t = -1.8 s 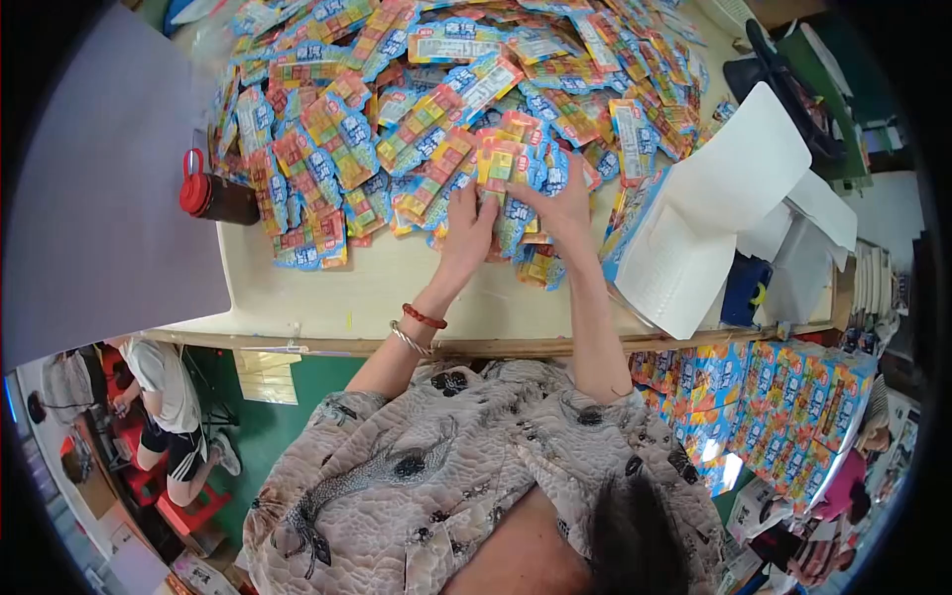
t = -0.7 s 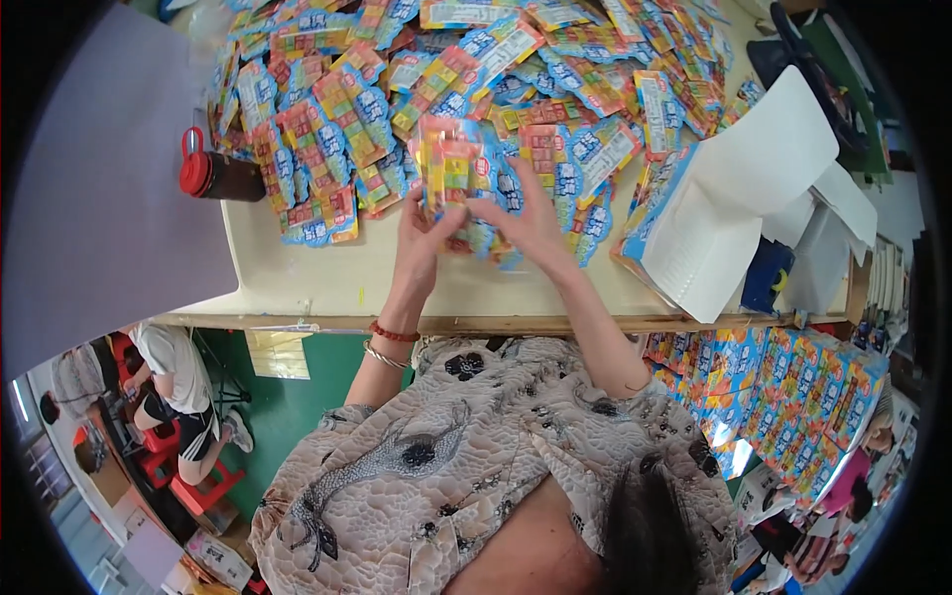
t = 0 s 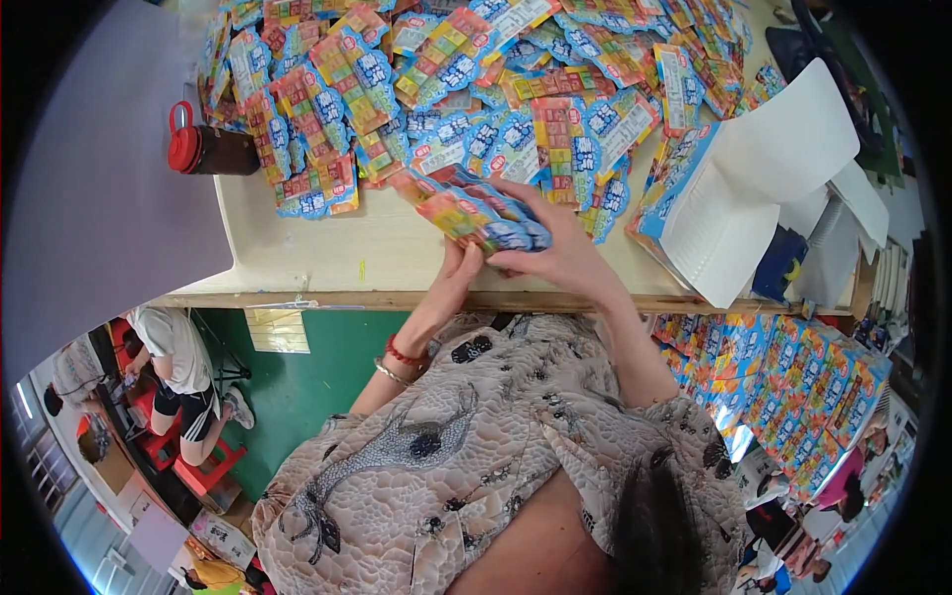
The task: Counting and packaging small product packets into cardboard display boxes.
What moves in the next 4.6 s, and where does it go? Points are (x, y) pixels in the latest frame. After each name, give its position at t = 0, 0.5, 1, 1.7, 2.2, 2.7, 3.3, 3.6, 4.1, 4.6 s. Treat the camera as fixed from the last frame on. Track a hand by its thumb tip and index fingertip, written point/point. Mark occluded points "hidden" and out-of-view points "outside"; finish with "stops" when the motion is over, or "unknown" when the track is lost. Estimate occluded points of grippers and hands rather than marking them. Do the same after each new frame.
stack of colorful candy packets: (476, 213) (450, 247) (476, 250) (480, 259) (482, 255) (480, 252) (481, 255) (485, 260) (484, 261) (491, 265)
colorful candy packet: (565, 149) (565, 149) (565, 149) (565, 149) (565, 149) (565, 149) (565, 149) (561, 154) (513, 212) hidden
left hand: (471, 237)/(465, 208) (455, 283)/(373, 184) (459, 274)/(450, 214) (472, 295)/(412, 199) (474, 281)/(434, 207) (474, 282)/(437, 206) (476, 286)/(435, 208) (473, 287)/(443, 229) (475, 284)/(445, 215) (466, 293)/(462, 230)
right hand: (495, 265)/(490, 188) (494, 278)/(456, 218) (542, 246)/(536, 229) (544, 250)/(511, 224) (541, 246)/(520, 206) (520, 237)/(509, 224) (522, 238)/(510, 227) (569, 184)/(590, 167) (542, 203)/(548, 186) (490, 187)/(531, 119)

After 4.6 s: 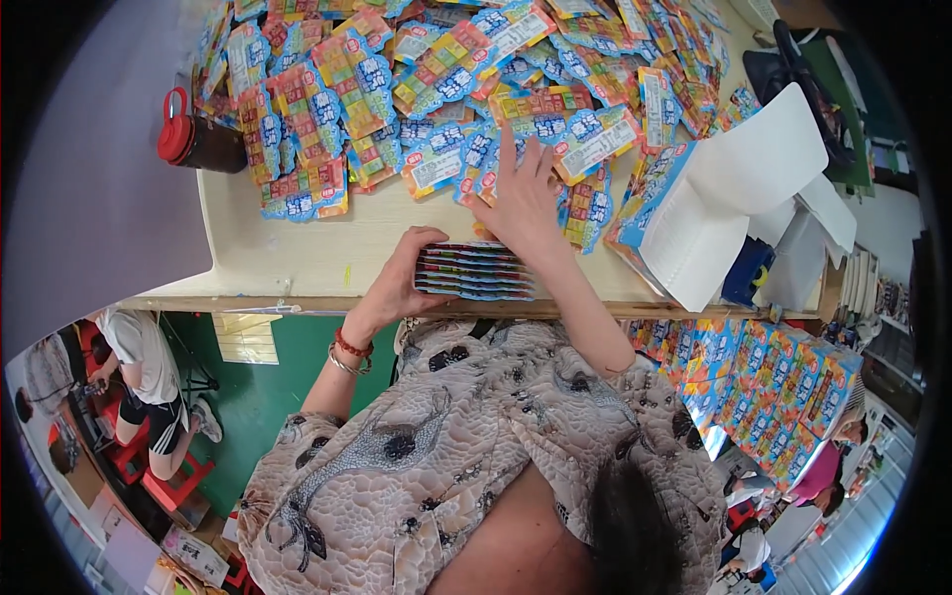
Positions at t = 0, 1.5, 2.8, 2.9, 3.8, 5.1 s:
stack of colorful candy packets: (473, 272) (470, 254) (474, 260) (474, 258) (478, 251) (474, 258)
colorful candy packet: (595, 143) (548, 130) (485, 209) (486, 222) hidden hidden
left hand: (447, 300)/(446, 237) (451, 284)/(436, 216) (455, 295)/(430, 203) (451, 295)/(440, 211) (465, 295)/(408, 187) (450, 300)/(424, 199)
right hand: (472, 196)/(515, 131) (563, 158)/(558, 126) (607, 202)/(611, 163) (605, 206)/(610, 169) (556, 264)/(550, 195) (525, 243)/(520, 218)

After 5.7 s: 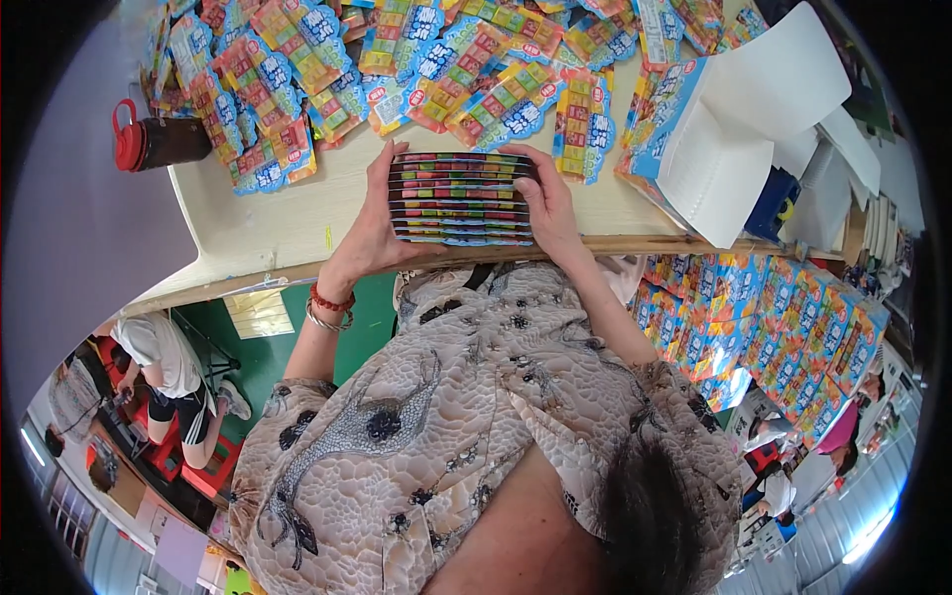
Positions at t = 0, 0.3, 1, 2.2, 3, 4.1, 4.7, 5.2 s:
stack of colorful candy packets: (461, 198) (463, 197) (551, 203) (701, 171) (696, 179) (723, 154) (715, 159) (733, 152)
open cardboard display box: (714, 159) (714, 159) (714, 159) (709, 158) (707, 160) (725, 132) (736, 139) (746, 126)
left hand: (441, 245)/(394, 140) (445, 243)/(410, 151) (491, 231)/(500, 126) (663, 177)/(695, 116) (655, 181)/(704, 142) (662, 160)/(738, 114) (673, 169)/(741, 135) (539, 94)/(562, 54)
right hand: (517, 176)/(510, 150) (520, 204)/(516, 134) (585, 253)/(605, 165) (695, 217)/(699, 216) (692, 225)/(690, 218) (764, 163)/(772, 152) (767, 140)/(770, 124) outside

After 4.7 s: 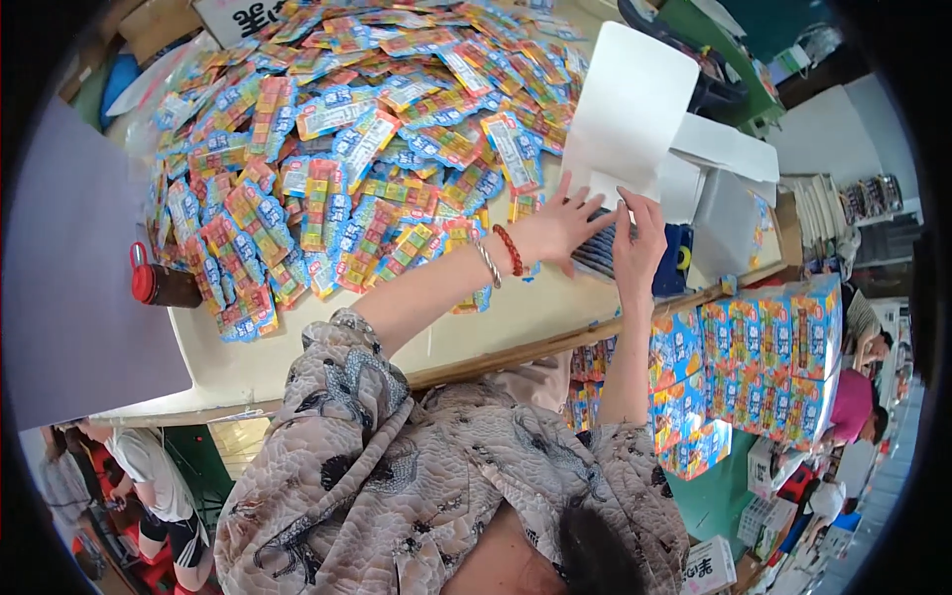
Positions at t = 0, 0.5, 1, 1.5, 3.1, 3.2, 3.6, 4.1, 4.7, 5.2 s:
stack of colorful candy packets: hidden hidden hidden hidden (301, 231) (302, 234) (328, 246) (374, 260) (392, 261) (421, 293)
colorful candy packet: hidden hidden hidden hidden (415, 184) (416, 186) (437, 174) (421, 222) (462, 196) hidden
left hand: (566, 272)/(614, 214) (429, 247)/(437, 211) (352, 71)/(336, 38) (375, 59)/(366, 37) (326, 251)/(292, 231) (328, 254)/(291, 234) (360, 271)/(308, 241) (390, 288)/(358, 243) (405, 271)/(408, 224) (414, 309)/(389, 271)
right hand: (626, 207)/(624, 192) (435, 113)/(452, 90) (426, 48)/(418, 57) (384, 47)/(391, 53) (420, 222)/(450, 168) (421, 225)/(450, 171) (438, 212)/(465, 161) (437, 235)/(449, 212) (471, 208)/(480, 190) (460, 330)/(457, 317)

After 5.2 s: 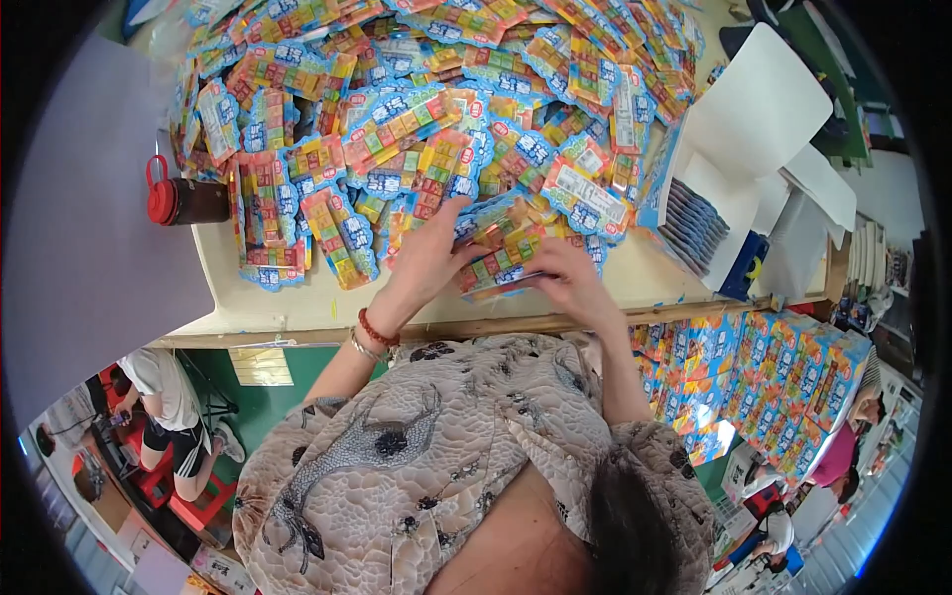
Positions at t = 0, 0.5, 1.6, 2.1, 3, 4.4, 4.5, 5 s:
stack of colorful candy packets: (495, 238) (491, 276) (438, 266) (445, 256) (528, 297) (504, 294) stops
colorful candy packet: hidden hidden (504, 277) (558, 249) hidden hidden hidden hidden
colorful candy packet: (522, 155) (522, 155) (522, 155) (522, 155) (522, 155) (533, 175) (551, 168) hidden
left hand: (485, 254)/(463, 207) (466, 311)/(471, 271) (443, 302)/(434, 264) (442, 284)/(453, 255) (495, 317)/(531, 280) (467, 314)/(479, 270) (465, 314)/(477, 270) (466, 316)/(485, 266)
right hand: (529, 285)/(529, 271) (531, 266)/(532, 256) (526, 295)/(535, 274) (577, 266)/(584, 254) (597, 232)/(600, 201) (558, 185)/(568, 175) (582, 187)/(588, 180) (535, 205)/(555, 163)

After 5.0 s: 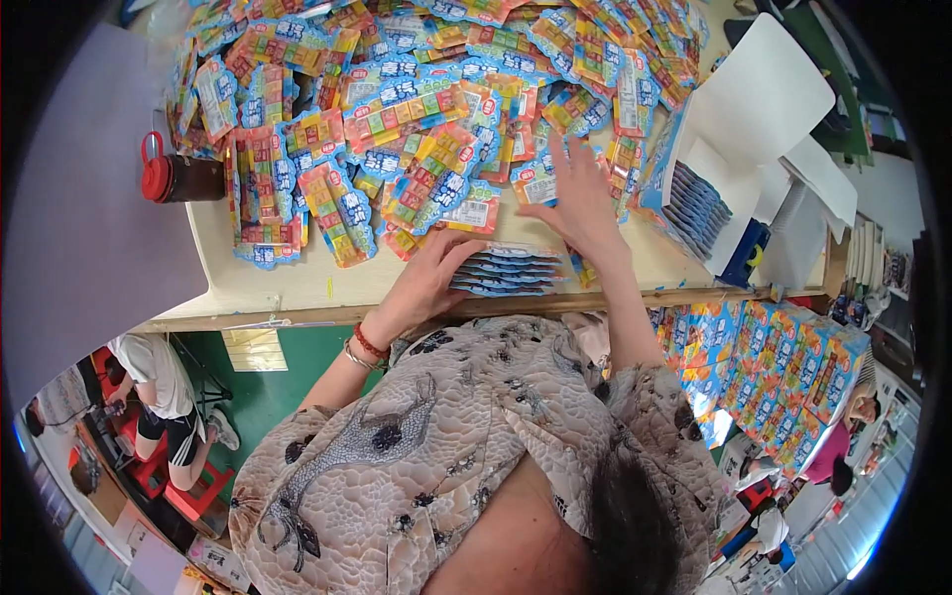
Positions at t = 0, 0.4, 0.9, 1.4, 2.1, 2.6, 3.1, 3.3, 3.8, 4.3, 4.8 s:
colorful candy packet: (582, 265) (582, 265) (582, 265) (587, 230) hidden hidden hidden hidden hidden hidden hidden
left hand: (464, 295)/(485, 243) (459, 298)/(479, 251) (458, 299)/(473, 228) (463, 300)/(480, 250) (466, 307)/(478, 242) (467, 308)/(481, 245) (469, 303)/(470, 229) (468, 307)/(472, 224) (469, 301)/(487, 225) (468, 303)/(482, 234) (466, 293)/(477, 216)
right hand: (537, 184)/(558, 142) (587, 201)/(587, 168) (562, 252)/(557, 240) (593, 255)/(624, 237) (524, 242)/(510, 232) (510, 187)/(480, 179) (471, 235)/(463, 224) (463, 198)/(459, 197) (457, 195)/(443, 172) (448, 202)/(425, 180) (553, 201)/(552, 172)

